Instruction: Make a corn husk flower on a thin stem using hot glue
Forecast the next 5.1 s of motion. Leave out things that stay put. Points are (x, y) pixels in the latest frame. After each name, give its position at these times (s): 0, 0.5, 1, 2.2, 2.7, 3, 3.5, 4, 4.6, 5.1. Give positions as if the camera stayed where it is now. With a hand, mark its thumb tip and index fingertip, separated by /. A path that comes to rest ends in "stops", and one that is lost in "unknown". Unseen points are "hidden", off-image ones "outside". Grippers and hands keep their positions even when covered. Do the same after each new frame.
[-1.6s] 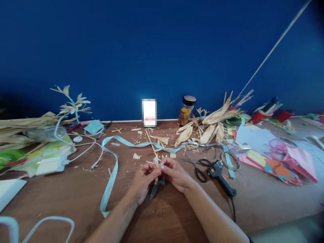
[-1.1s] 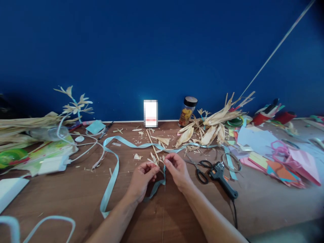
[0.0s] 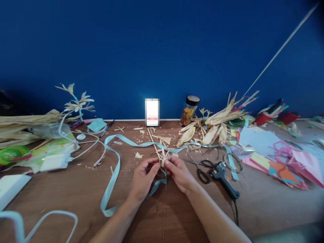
left hand: (159, 165)/(159, 161) (159, 166)/(160, 163) (160, 166)/(159, 162) (161, 169)/(161, 170) stops
right hand: (166, 161)/(166, 163) (164, 164)/(162, 164) (162, 165)/(162, 163) (164, 165)/(165, 162) (163, 165)/(165, 159) (164, 163)/(165, 158) (163, 167)/(164, 162) stops

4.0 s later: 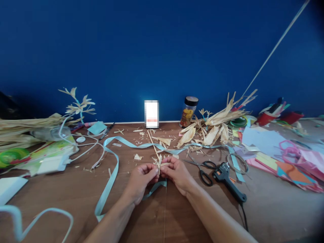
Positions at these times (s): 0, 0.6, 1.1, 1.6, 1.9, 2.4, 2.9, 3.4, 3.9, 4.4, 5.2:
left hand: (159, 169)/(158, 170) (159, 168)/(158, 170) (159, 169)/(159, 170) (161, 171)/(158, 168) (160, 170)/(156, 163) (161, 169)/(161, 168) (160, 169)/(159, 166) (161, 171)/(158, 173) (162, 172)/(158, 166) stops
right hand: (162, 168)/(164, 163) (161, 167)/(163, 163) (162, 167)/(165, 161) (161, 166)/(166, 160) (161, 167)/(166, 160) (163, 166)/(168, 159) stops

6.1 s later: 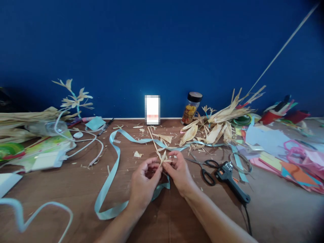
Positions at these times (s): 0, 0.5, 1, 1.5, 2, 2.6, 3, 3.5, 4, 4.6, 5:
corn husk flower on thin stem: (162, 161) (161, 162) (162, 162) (162, 161) (162, 162) (162, 162) (162, 162) (157, 160) (158, 160) (157, 160) (157, 158)
left hand: (162, 168)/(159, 161) (160, 167)/(162, 166) (160, 171)/(163, 168) (158, 165)/(158, 161) (164, 169)/(161, 162) (162, 169)/(158, 158) (160, 166)/(158, 157) (156, 164)/(150, 157) (158, 165)/(154, 162) stops
right hand: (164, 163)/(170, 156) (163, 165)/(168, 157) (164, 164)/(169, 157) (166, 163)/(170, 155) (164, 164)/(170, 155) (165, 162)/(169, 154) (166, 161)/(170, 154) (161, 168)/(164, 159) (162, 168)/(165, 160) (161, 168)/(163, 161) (160, 171)/(162, 162)

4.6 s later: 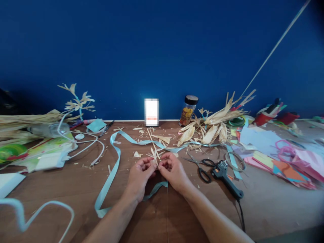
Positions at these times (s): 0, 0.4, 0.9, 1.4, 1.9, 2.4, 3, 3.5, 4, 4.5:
corn husk flower on thin stem: (155, 159) (155, 156) (158, 161) (160, 165) (160, 165) (160, 165) (162, 164) (162, 164) (160, 164) (159, 163)
black hot glue gun: (222, 173) (222, 173) (222, 173) (222, 173) (222, 173) (222, 173) (222, 173) (224, 174) (200, 174) (181, 177)
left hand: (157, 163)/(153, 160) (156, 164)/(154, 161) (152, 163)/(157, 162) (158, 167)/(158, 167) (159, 167)/(159, 165) (162, 169)/(161, 167) (163, 169)/(161, 169) (163, 169)/(161, 168) (160, 167)/(158, 166) (157, 165)/(155, 165)
right hand: (159, 167)/(161, 159) (158, 169)/(160, 161) (162, 173)/(167, 165) (163, 178)/(166, 169) (165, 175)/(165, 173) (167, 171)/(165, 173) (189, 180)/(186, 178) (234, 185)/(231, 177) (205, 188)/(199, 188) (186, 185)/(184, 197)

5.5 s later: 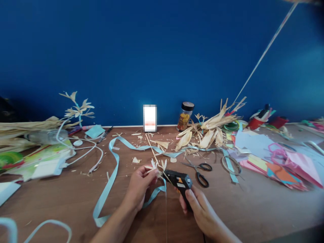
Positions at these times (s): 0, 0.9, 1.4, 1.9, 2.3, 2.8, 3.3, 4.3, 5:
black hot glue gun: (180, 182) (181, 183) (181, 183) (185, 185) (182, 186) (179, 189) (181, 187) (182, 185) (183, 185)
right hand: (186, 190)/(179, 197) (187, 190)/(180, 198) (187, 191)/(180, 199) (189, 194)/(184, 203) (187, 196)/(184, 206) (184, 199)/(182, 199) (186, 196)/(184, 207) (187, 194)/(183, 207) (188, 194)/(184, 210)

